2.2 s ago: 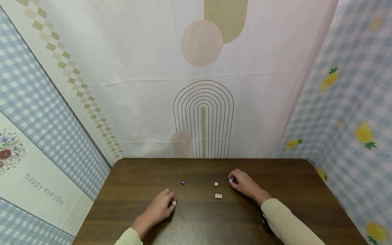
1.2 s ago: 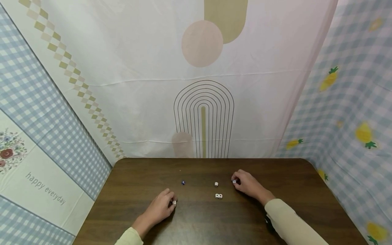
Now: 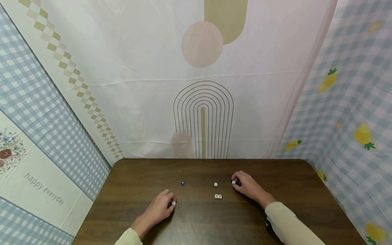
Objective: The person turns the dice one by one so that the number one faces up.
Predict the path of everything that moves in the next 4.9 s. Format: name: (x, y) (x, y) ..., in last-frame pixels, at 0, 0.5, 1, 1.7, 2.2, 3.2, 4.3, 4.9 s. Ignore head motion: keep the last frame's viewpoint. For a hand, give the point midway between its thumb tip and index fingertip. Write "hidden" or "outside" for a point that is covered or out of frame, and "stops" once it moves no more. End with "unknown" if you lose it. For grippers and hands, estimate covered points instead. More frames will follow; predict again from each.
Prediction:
white die: (233, 182) (233, 182) (234, 182) (233, 182) (233, 182) (227, 193) (223, 197) (223, 197)
right hand: (234, 182) (234, 183) (234, 182) (232, 183) (233, 183) (228, 193) (222, 196) (221, 188)

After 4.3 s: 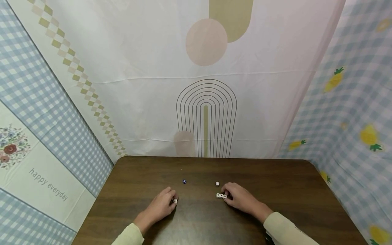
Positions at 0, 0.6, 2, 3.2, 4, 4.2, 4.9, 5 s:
right hand: (224, 196) (223, 187) (222, 182) stops

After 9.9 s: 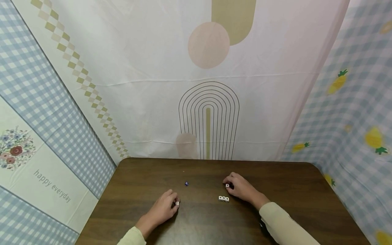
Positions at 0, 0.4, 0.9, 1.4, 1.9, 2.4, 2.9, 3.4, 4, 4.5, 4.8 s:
white die: (227, 185) (227, 185) (232, 192) (232, 198) stops
right hand: (227, 186) (228, 186) (232, 193) (232, 198) stops

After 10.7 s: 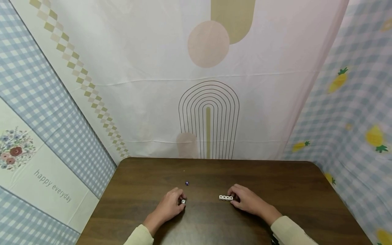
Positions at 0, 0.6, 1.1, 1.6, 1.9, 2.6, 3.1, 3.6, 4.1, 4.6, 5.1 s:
white die: (183, 201) (183, 201) (184, 202) (184, 201) (186, 200) (209, 196) (216, 196) stops
left hand: (186, 202) (186, 202) (187, 202) (187, 203) (188, 201) (211, 197) (217, 196) (219, 197) (220, 197) (218, 195) (198, 178)

